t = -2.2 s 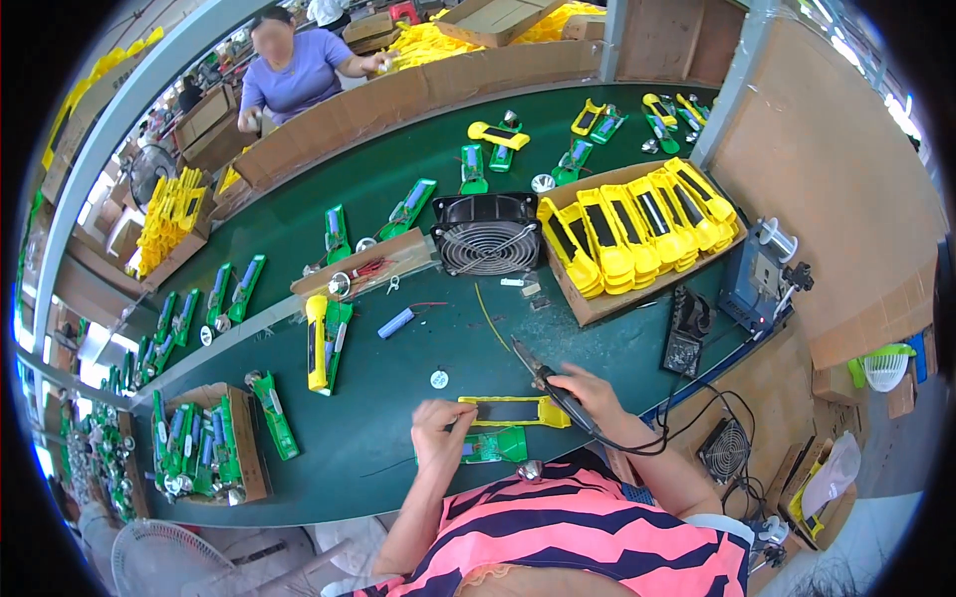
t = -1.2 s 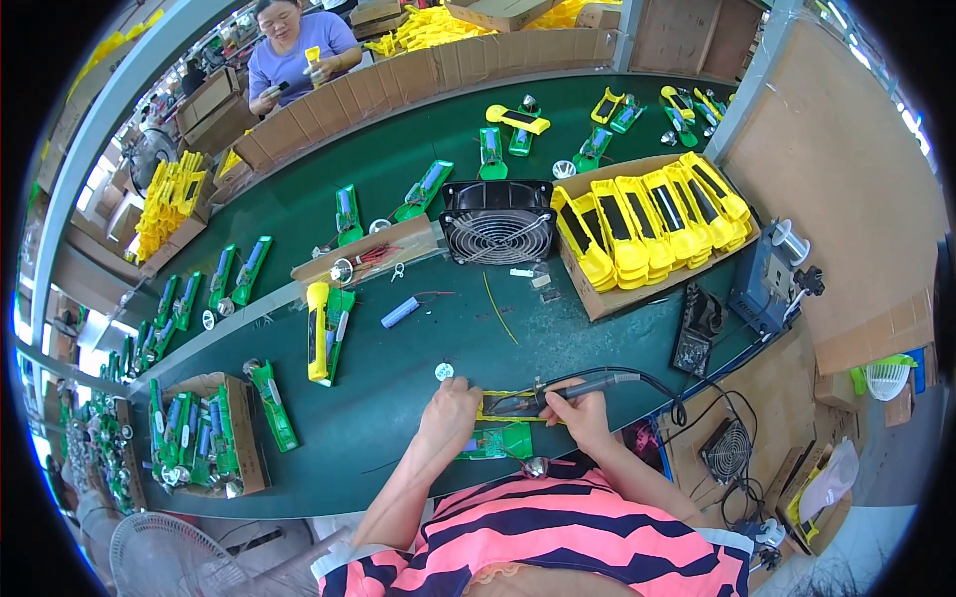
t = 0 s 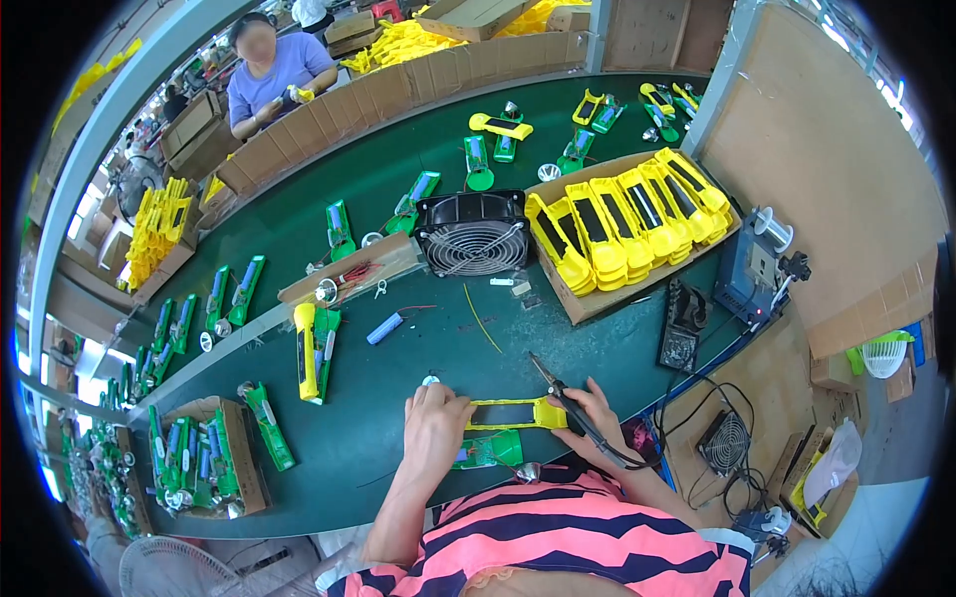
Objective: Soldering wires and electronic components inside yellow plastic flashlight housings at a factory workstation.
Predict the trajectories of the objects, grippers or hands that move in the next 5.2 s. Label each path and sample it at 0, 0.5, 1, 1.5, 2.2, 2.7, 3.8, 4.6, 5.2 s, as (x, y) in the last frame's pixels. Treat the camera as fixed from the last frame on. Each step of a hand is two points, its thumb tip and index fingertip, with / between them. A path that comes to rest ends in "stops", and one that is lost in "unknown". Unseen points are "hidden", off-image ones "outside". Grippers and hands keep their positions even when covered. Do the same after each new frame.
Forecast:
soldering iron: (572, 407) (562, 403) (585, 407) (584, 385) (565, 420) (538, 428) (602, 407) stops
yellow flashlight housing with solar panel: (506, 413) (497, 410) (483, 419) (488, 417) (486, 417) (486, 415) (490, 383) stops
green flashlight half with battery: (480, 451) (480, 451) (480, 451) (480, 451) (480, 451) (516, 443) (501, 421) (496, 412) (496, 412)
left hand: (464, 415)/(463, 412) (502, 441)/(509, 431) (494, 423)/(494, 421) (495, 421)/(495, 421) (495, 420)/(495, 420) (503, 435)/(498, 426) (497, 438)/(493, 437) (494, 431)/(490, 429) (495, 430)/(480, 429)
right hand: (555, 429)/(566, 394) (546, 423)/(552, 388) (562, 422)/(564, 400) (557, 399)/(556, 392) (545, 446)/(554, 404) (527, 465)/(531, 409) (578, 417)/(577, 405) (587, 409)/(586, 394) (585, 410)/(584, 398)

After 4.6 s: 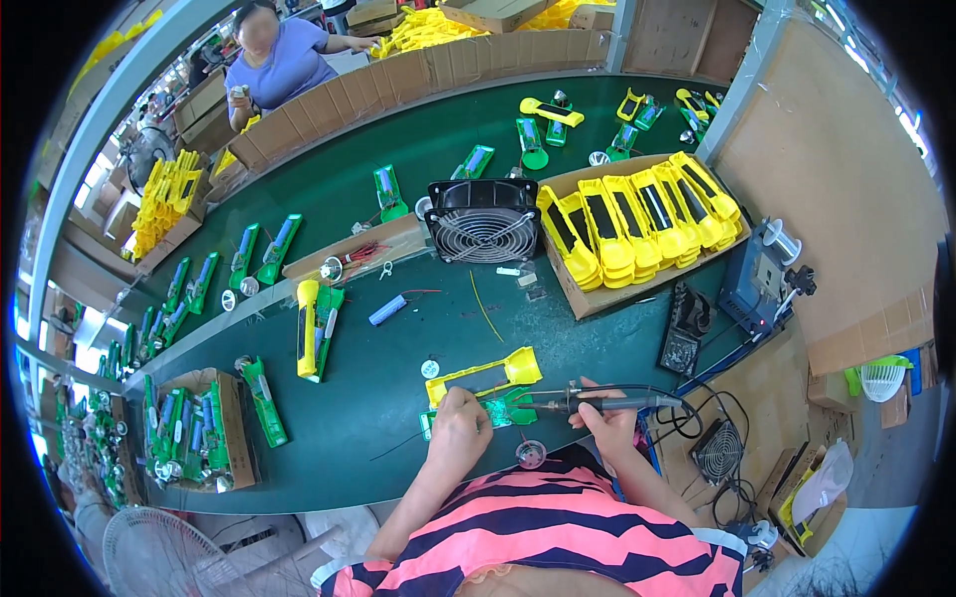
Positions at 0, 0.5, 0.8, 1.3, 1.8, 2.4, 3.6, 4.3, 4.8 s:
soldering iron: (595, 401) (595, 403) (594, 401) (594, 395) (587, 392) (596, 390) (698, 361) (714, 332) (644, 251)
yellow flashlight housing with solar panel: (481, 378) (481, 378) (481, 378) (481, 378) (481, 378) (481, 378) (486, 277) (484, 117) (484, 117)
green flashlight half with battery: (491, 412) (491, 412) (491, 412) (491, 412) (491, 412) (491, 412) (520, 300) (499, 125) (499, 125)
green flashlight half with battery: (474, 164) (474, 164) (474, 164) (474, 164) (474, 164) (474, 164) (474, 164) (520, 140) (565, 317)
left hand: (482, 423)/(478, 420) (483, 422)/(467, 420) (418, 427)/(408, 428) (481, 429)/(488, 418) (482, 431)/(490, 416) (486, 430)/(491, 416) (456, 328)/(445, 288) (513, 168)/(524, 163) (509, 372)/(571, 320)
right hand: (577, 408)/(577, 394) (574, 410)/(574, 398) (568, 406)/(568, 399) (572, 403)/(570, 390) (561, 403)/(561, 395) (574, 397)/(575, 386) (681, 355)/(688, 343) (695, 321)/(705, 308) (641, 254)/(646, 222)

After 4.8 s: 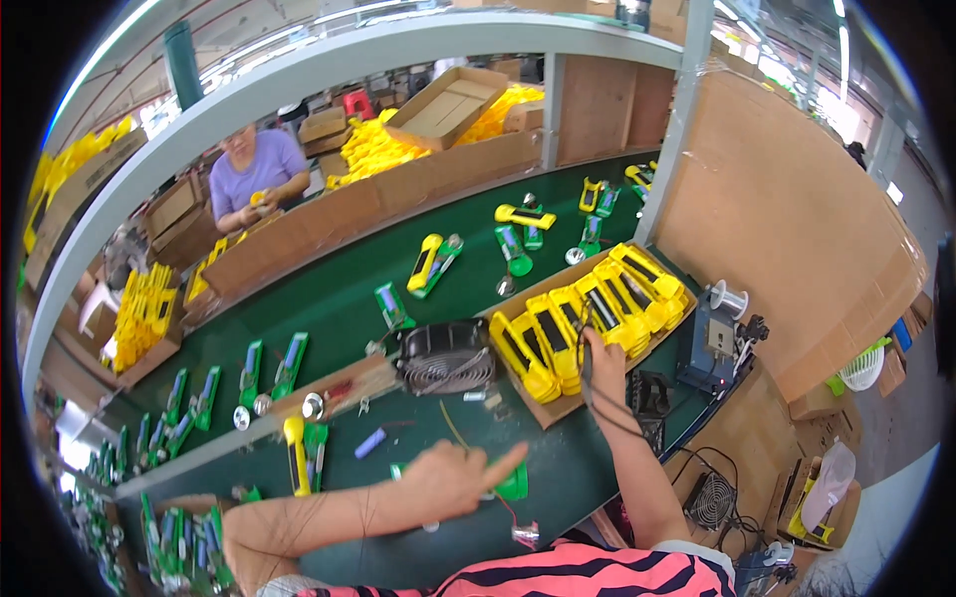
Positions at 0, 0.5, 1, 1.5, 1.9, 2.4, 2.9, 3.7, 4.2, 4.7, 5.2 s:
soldering iron: (587, 358) (667, 390) (568, 471) (537, 509) (535, 489) (522, 488) (543, 495) (529, 502) (526, 500) (518, 507) (529, 478)
yellow flashlight housing with solar panel: hidden (582, 387) (508, 472) (488, 503) (476, 508) (468, 509) (468, 509) (465, 508) (464, 504) (437, 512) (438, 510)
green flashlight half with battery: (485, 481) (460, 548) (438, 547) stops
yellow flashlight housing with solar panel: hidden (588, 385) (491, 467) (457, 454) stops
left hand: (471, 491)/(518, 443) (505, 529)/(492, 489) (452, 512)/(452, 500) (436, 510)/(437, 504) (440, 517)/(444, 516) (433, 518)/(440, 517) (432, 516)/(434, 515) (427, 514)/(426, 513) (461, 538)/(460, 536) (442, 521)/(442, 512) (442, 518)/(441, 517)
right hand: (585, 361)/(587, 331) (645, 391)/(637, 378) (554, 469)/(553, 457) (536, 512)/(524, 495) (517, 498)/(515, 490) (501, 496)/(499, 491) (522, 501)/(521, 491) (515, 513)/(512, 488) (511, 512)/(508, 486) (494, 515)/(490, 493) (504, 494)/(503, 483)

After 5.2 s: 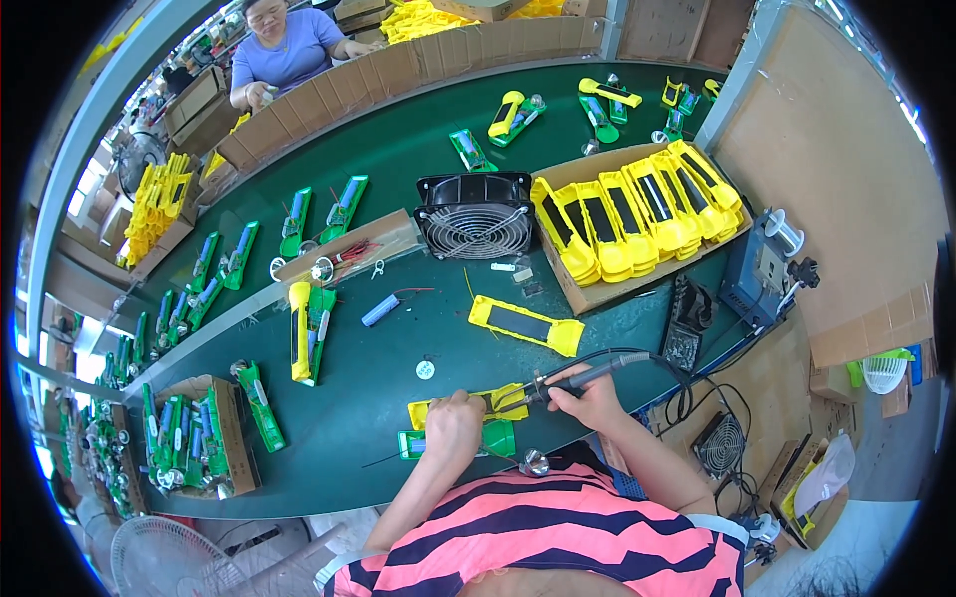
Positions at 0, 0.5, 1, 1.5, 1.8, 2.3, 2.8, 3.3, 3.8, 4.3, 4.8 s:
soldering iron: (575, 379) (567, 384) (523, 415) (518, 412) (526, 395) (576, 412) (568, 406) stops
yellow flashlight housing with solar panel: (474, 404) (471, 403) (466, 404) (461, 403) (453, 385) stops
green flashlight half with battery: (485, 439) (485, 439) (485, 439) (463, 451) (451, 425) (459, 418) (445, 421) stops
left hand: (476, 414)/(475, 412) (472, 410)/(471, 411) (473, 404)/(467, 406) (460, 415)/(447, 411) (476, 419)/(476, 414) (468, 426)/(464, 422) (462, 427)/(459, 424) (458, 424)/(455, 422) (455, 420)/(453, 417) (426, 450)/(412, 449) (455, 433)/(463, 420)
right hand: (547, 394)/(547, 382) (539, 397)/(540, 388) (505, 452)/(510, 400) (506, 442)/(504, 390) (513, 420)/(511, 371) (551, 418)/(555, 399) (541, 414)/(543, 398) (548, 407)/(549, 397) stops

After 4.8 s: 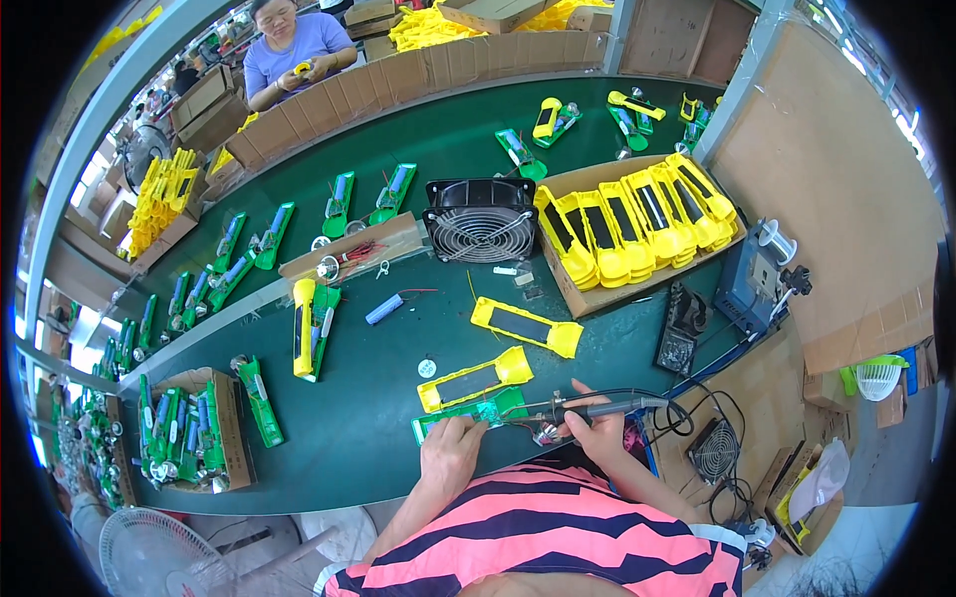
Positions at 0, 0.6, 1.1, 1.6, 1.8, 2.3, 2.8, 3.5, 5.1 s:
soldering iron: (587, 410) (579, 404) (593, 397) (569, 370) (565, 370) (571, 395) (575, 406) (577, 384) (552, 392)
yellow flashlight housing with solar panel: (474, 382) (474, 382) (474, 382) (470, 378) (465, 386) (379, 193) (423, 139) stops
green flashlight half with battery: (471, 413) (471, 413) (471, 413) (471, 413) (470, 427) (396, 187) (434, 141) stops
yellow flashlight housing with solar panel: (524, 325) (524, 325) (524, 325) (522, 326) (524, 333) (527, 339) (528, 339) (528, 344) (489, 402)
green flashlight half with battery: (394, 191) (394, 191) (394, 191) (394, 191) (394, 191) (412, 179) (420, 174) (471, 421) (474, 434)
left hand: (475, 438)/(483, 424) (475, 440)/(481, 427) (474, 439)/(480, 425) (418, 388)/(421, 369) (420, 415)/(416, 399) (372, 254)/(349, 231) (418, 193)/(431, 186) (463, 446)/(466, 408) (455, 408)/(458, 409)
right hand: (565, 414)/(565, 405) (555, 411)/(554, 405) (573, 402)/(572, 389) (569, 366)/(560, 344) (571, 378)/(562, 355) (575, 396)/(565, 373) (578, 404)/(565, 382) (573, 386)/(568, 363) (528, 399)/(527, 393)

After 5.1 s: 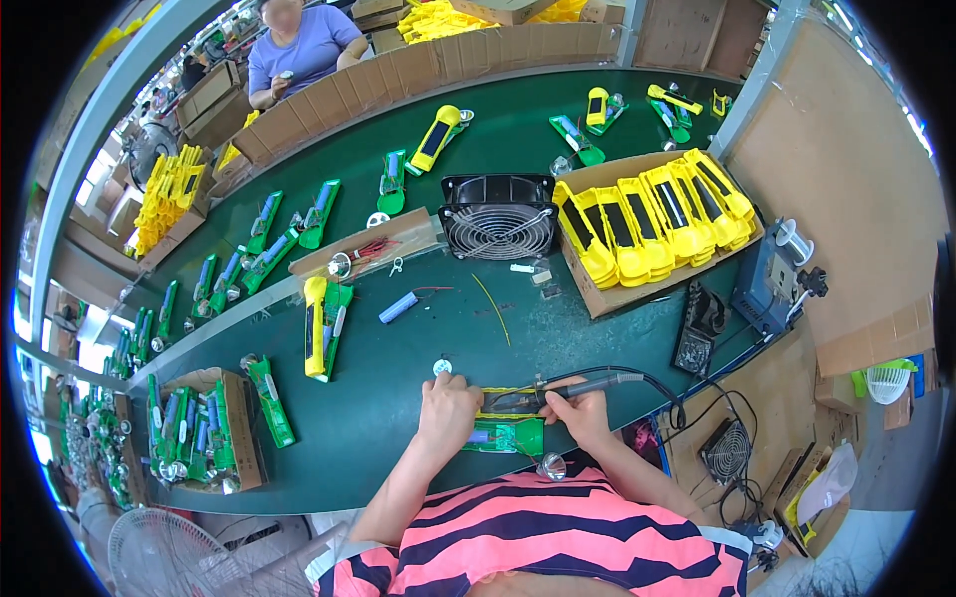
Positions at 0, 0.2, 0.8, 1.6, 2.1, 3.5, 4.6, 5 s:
soldering iron: (569, 390) (571, 389) (589, 409) (585, 401) (568, 407) (595, 427) (562, 403) (610, 428)
yellow flashlight housing with solar panel: (508, 401) (508, 401) (514, 401) (519, 400) (496, 404) (491, 404) (502, 380) (505, 374)
green flashlight half with battery: (494, 436) (494, 436) (494, 436) (494, 436) (494, 436) (494, 436) (505, 414) (508, 411)
left hand: (471, 404)/(475, 406) (471, 405)/(475, 406) (467, 402)/(469, 404) (513, 422)/(515, 415) (499, 413)/(505, 407) (500, 408)/(502, 408) (510, 425)/(513, 419) (500, 426)/(498, 422)
right hand: (544, 396)/(544, 390) (549, 394)/(547, 388) (567, 421)/(577, 390) (563, 421)/(576, 386) (551, 420)/(558, 387) (565, 427)/(571, 407) (543, 429)/(551, 378) (581, 430)/(582, 418)

